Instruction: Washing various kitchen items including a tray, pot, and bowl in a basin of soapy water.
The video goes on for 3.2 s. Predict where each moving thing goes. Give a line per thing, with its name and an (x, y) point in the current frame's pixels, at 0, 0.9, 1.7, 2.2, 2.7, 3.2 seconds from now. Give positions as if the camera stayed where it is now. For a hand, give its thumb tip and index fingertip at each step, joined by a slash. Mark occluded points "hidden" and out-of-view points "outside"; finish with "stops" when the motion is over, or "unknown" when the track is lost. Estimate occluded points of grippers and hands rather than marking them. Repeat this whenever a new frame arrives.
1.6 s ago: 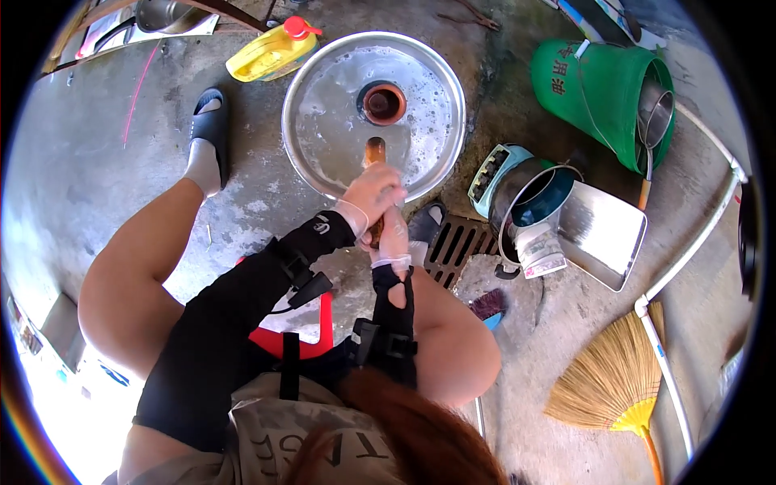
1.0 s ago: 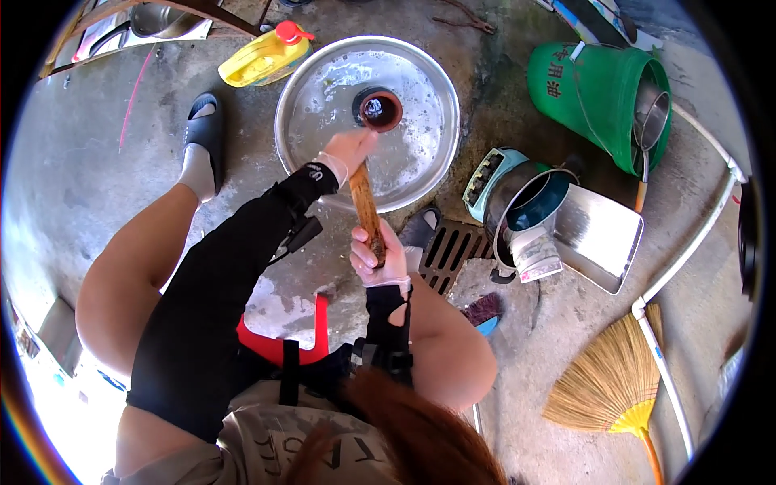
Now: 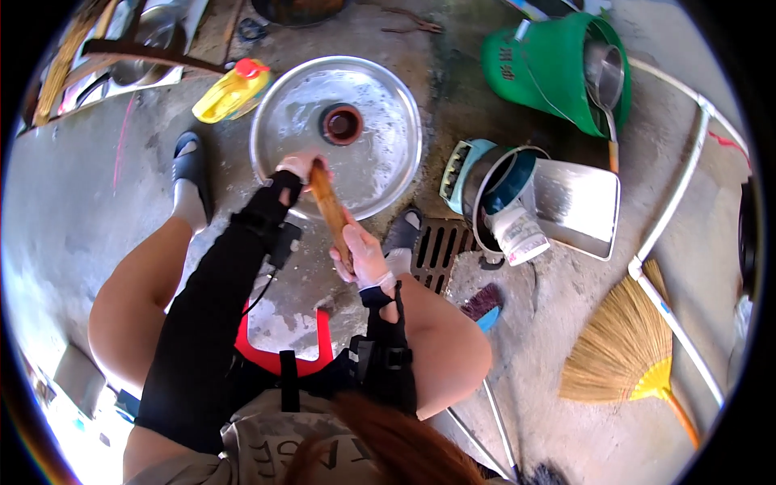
wooden pestle: (331, 212) (529, 229) (490, 227) stops
black glazed clay mortar: (341, 124) (341, 124) (345, 154) (362, 183) (355, 178) (352, 172)
left hand: (322, 151)/(321, 161) (326, 156)/(324, 151) (328, 159)/(321, 164) (352, 179)/(352, 202) (347, 192)/(340, 192) (320, 147)/(313, 131)
right hand: (351, 223)/(343, 207) (513, 229)/(512, 227) (392, 184)/(405, 179) (352, 188)/(384, 171) (351, 176)/(376, 170) (344, 162)/(375, 165)

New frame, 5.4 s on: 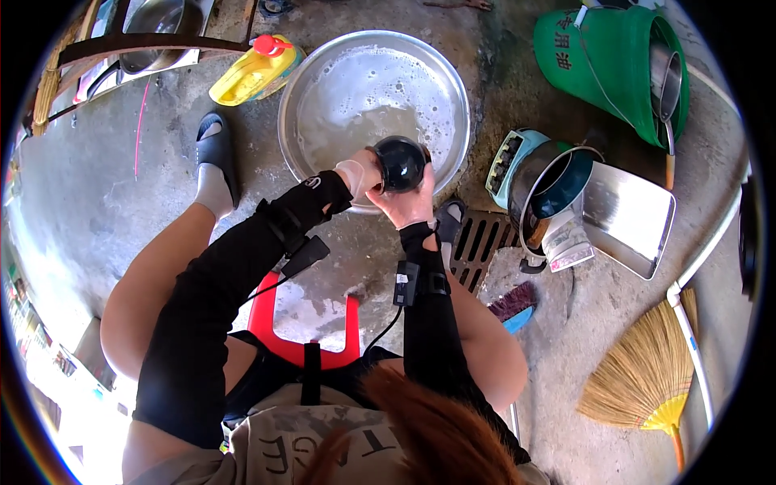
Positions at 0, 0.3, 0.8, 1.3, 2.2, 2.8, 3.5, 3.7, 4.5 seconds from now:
black glazed clay mortar: (398, 164) (417, 180) (413, 183) (403, 172) (392, 169) (408, 161) (423, 169) (445, 180) (430, 161)
left hand: (385, 169)/(389, 163) (390, 183)/(392, 183) (396, 184)/(399, 178) (394, 168)/(393, 168) (393, 121)/(402, 141) (361, 125)/(355, 112) (419, 127)/(421, 120) (431, 164)/(440, 148) (416, 118)/(420, 117)
right hand: (427, 157)/(389, 151) (444, 164)/(413, 155) (434, 167)/(406, 158) (436, 159)/(407, 149) (429, 161)/(398, 154) (426, 164)/(414, 161) (416, 181)/(416, 164) (436, 178)/(434, 162) (465, 163)/(448, 158)

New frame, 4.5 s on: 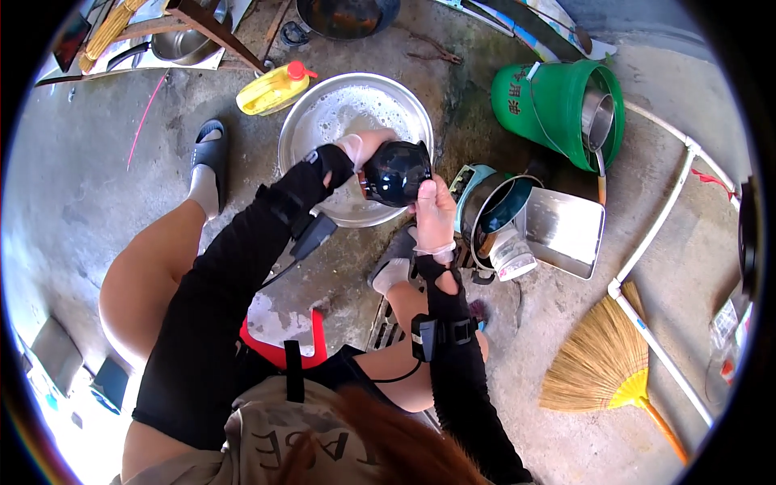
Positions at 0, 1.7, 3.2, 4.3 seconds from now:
gray dishcloth: hidden hidden (390, 177) (359, 175)
left hand: (386, 140)/(388, 140) (428, 175)/(426, 154) (395, 167)/(396, 155) (376, 154)/(397, 155)
right hand: (423, 173)/(409, 171) (428, 184)/(423, 179) (402, 182)/(403, 176) (422, 186)/(413, 180)

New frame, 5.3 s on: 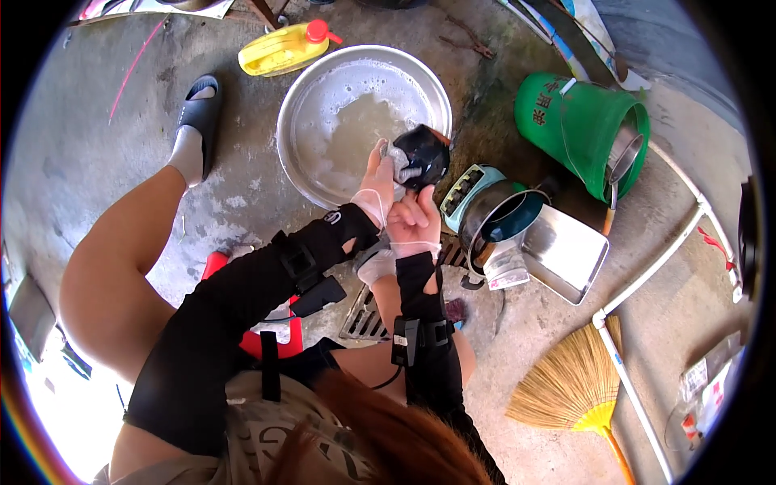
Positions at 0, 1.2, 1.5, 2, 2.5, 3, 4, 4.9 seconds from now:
black glazed clay mortar: (421, 156) (386, 207) (347, 188) (351, 175) (361, 131) (518, 212) (519, 217) (535, 214)
yellow dish soap bottle: (284, 50) (284, 50) (284, 50) (284, 50) (284, 50) (284, 50) (284, 50) (289, 13)
gray dishcloth: (395, 167) (417, 189) hidden hidden hidden hidden hidden hidden
left hand: (385, 150)/(398, 145) (407, 186)/(420, 178) (350, 130)/(362, 127) (362, 154)/(367, 143) (366, 115)/(379, 122) (339, 127)/(364, 123) (319, 140)/(321, 140) (281, 21)/(262, 12)
right hand: (433, 182)/(422, 176) (409, 190)/(397, 189) (363, 194)/(363, 186) (368, 172)/(369, 165) (396, 161)/(396, 163) (542, 256)/(540, 247) (532, 215)/(531, 213) (564, 246)/(562, 228)

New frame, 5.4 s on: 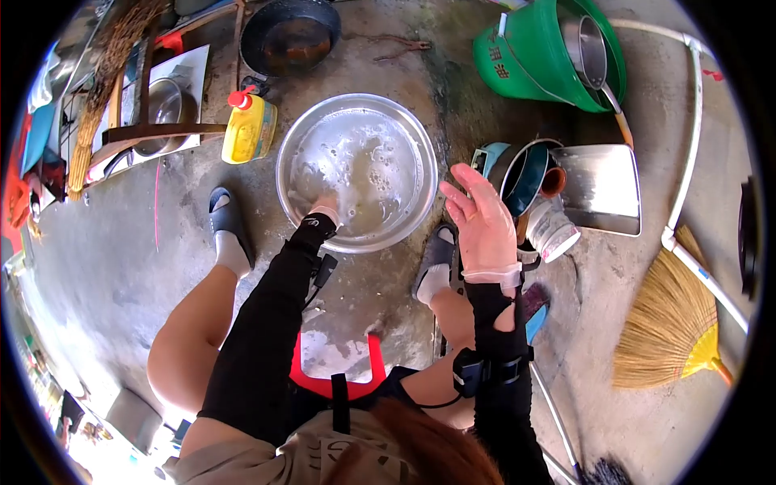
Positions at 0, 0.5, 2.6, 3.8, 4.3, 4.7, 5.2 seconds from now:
round metal basin: (356, 172) (385, 177) (392, 271) (447, 321) (410, 300) (427, 238) (378, 201)
left hand: (326, 199)/(325, 192) (379, 211)/(370, 199) (342, 281)/(332, 274) (445, 336)/(445, 334) (383, 285)/(381, 281) (305, 239)/(304, 233) (325, 240)/(324, 245)
right hand: (484, 184)/(467, 167) (500, 192)/(485, 174) (566, 429)/(572, 422) (550, 436)/(556, 429) (554, 442)/(559, 434) (524, 361)/(519, 356) (448, 236)/(444, 235)

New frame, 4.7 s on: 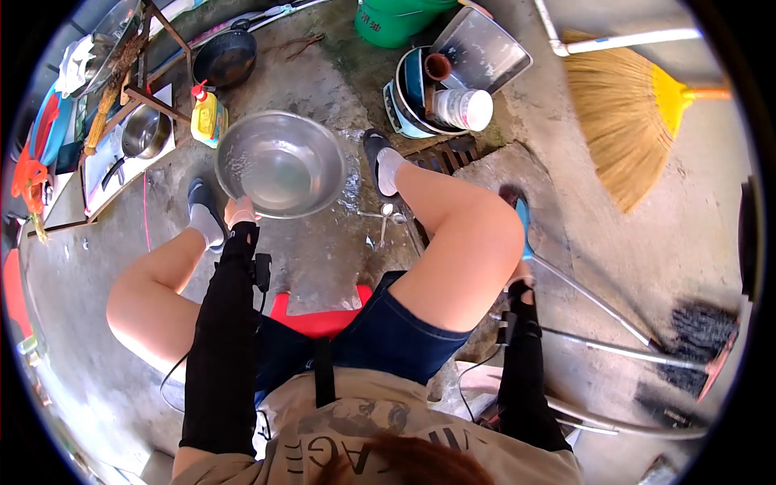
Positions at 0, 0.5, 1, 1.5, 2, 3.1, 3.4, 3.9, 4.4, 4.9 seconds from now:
round metal basin: (280, 165) (239, 167) (241, 157) stops
gray dishcloth: hidden hidden hidden (220, 182) (236, 129) (201, 112) (226, 112) (214, 121) (224, 134) (215, 129)
metal spoons: hidden hidden hidden hidden (281, 72) (228, 119) (232, 117) (232, 113) (241, 124) (237, 121)
left hand: (196, 220)/(195, 221) (218, 231)/(221, 238) (217, 230)/(222, 239) (229, 176)/(224, 181) (240, 119)/(252, 114) (206, 105)/(198, 112) (208, 109)/(224, 112) (210, 127)/(215, 135) (225, 136)/(227, 135) (218, 124)/(224, 128)
right hand: (448, 234)/(440, 234) (314, 180)/(313, 184) (313, 184)/(314, 188) (426, 204)/(425, 209) (280, 89)/(276, 108) (240, 123)/(244, 136) (230, 132)/(225, 140) (226, 126)/(225, 140) (231, 137)/(234, 147) (231, 134)/(232, 144)

